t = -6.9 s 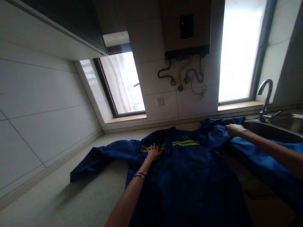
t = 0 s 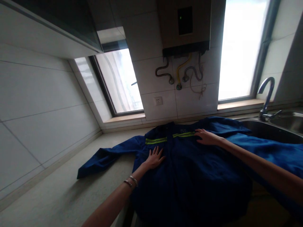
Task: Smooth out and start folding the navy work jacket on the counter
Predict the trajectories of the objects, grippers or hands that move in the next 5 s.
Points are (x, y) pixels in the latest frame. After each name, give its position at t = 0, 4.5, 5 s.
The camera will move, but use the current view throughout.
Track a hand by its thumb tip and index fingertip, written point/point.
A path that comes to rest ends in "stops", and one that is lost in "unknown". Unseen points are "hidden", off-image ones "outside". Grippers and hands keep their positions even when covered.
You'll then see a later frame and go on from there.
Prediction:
right hand: (198, 140)/(194, 136) (171, 135)/(174, 132) unknown

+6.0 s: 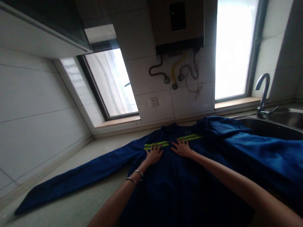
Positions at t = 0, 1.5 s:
left hand: (163, 151)/(161, 145) (113, 155)/(109, 148)
right hand: (171, 149)/(172, 142) (168, 143)/(170, 138)

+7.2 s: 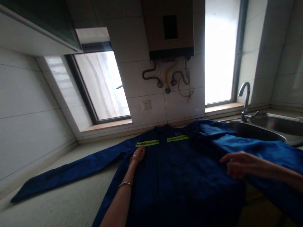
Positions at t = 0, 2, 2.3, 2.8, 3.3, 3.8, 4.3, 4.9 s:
navy work jacket with yellow stripes: (168, 164) (167, 162) (167, 162) (166, 162) (167, 163) (167, 169) (170, 173) (169, 172)
left hand: (145, 148)/(146, 147) (163, 150)/(167, 143) (171, 155)/(169, 149) (171, 156)/(169, 149) (171, 155)/(169, 149) (171, 156)/(170, 149) (169, 154)/(167, 149) (163, 152)/(163, 151)

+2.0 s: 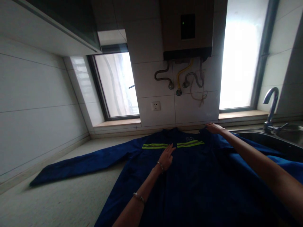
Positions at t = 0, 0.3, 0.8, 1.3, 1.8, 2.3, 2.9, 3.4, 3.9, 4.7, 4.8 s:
navy work jacket with yellow stripes: (174, 169) (173, 169) (172, 168) (173, 170) (173, 176) (176, 182) (175, 181) (176, 181) (177, 183) (177, 190) (178, 192)
left hand: (170, 155)/(175, 148) (178, 162)/(176, 155) (179, 163)/(176, 154) (179, 162)/(177, 155) (179, 163)/(178, 155) (177, 161)/(174, 154) (171, 157)/(170, 156) (172, 160)/(171, 155) unknown

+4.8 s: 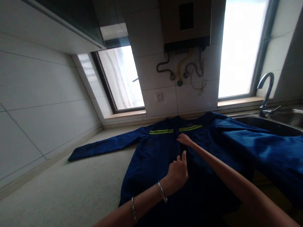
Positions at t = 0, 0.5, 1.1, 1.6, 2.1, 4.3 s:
navy work jacket with yellow stripes: (180, 158) (182, 158) (180, 156) (176, 150) stops
left hand: (183, 168)/(185, 151) (193, 193)/(195, 170) (185, 172)/(188, 168) (138, 137)/(137, 135) (146, 131)/(143, 129) (171, 135)/(169, 133)
right hand: (177, 140)/(179, 142) (182, 139)/(185, 139) (175, 135)/(175, 136) (169, 138)/(168, 135) unknown

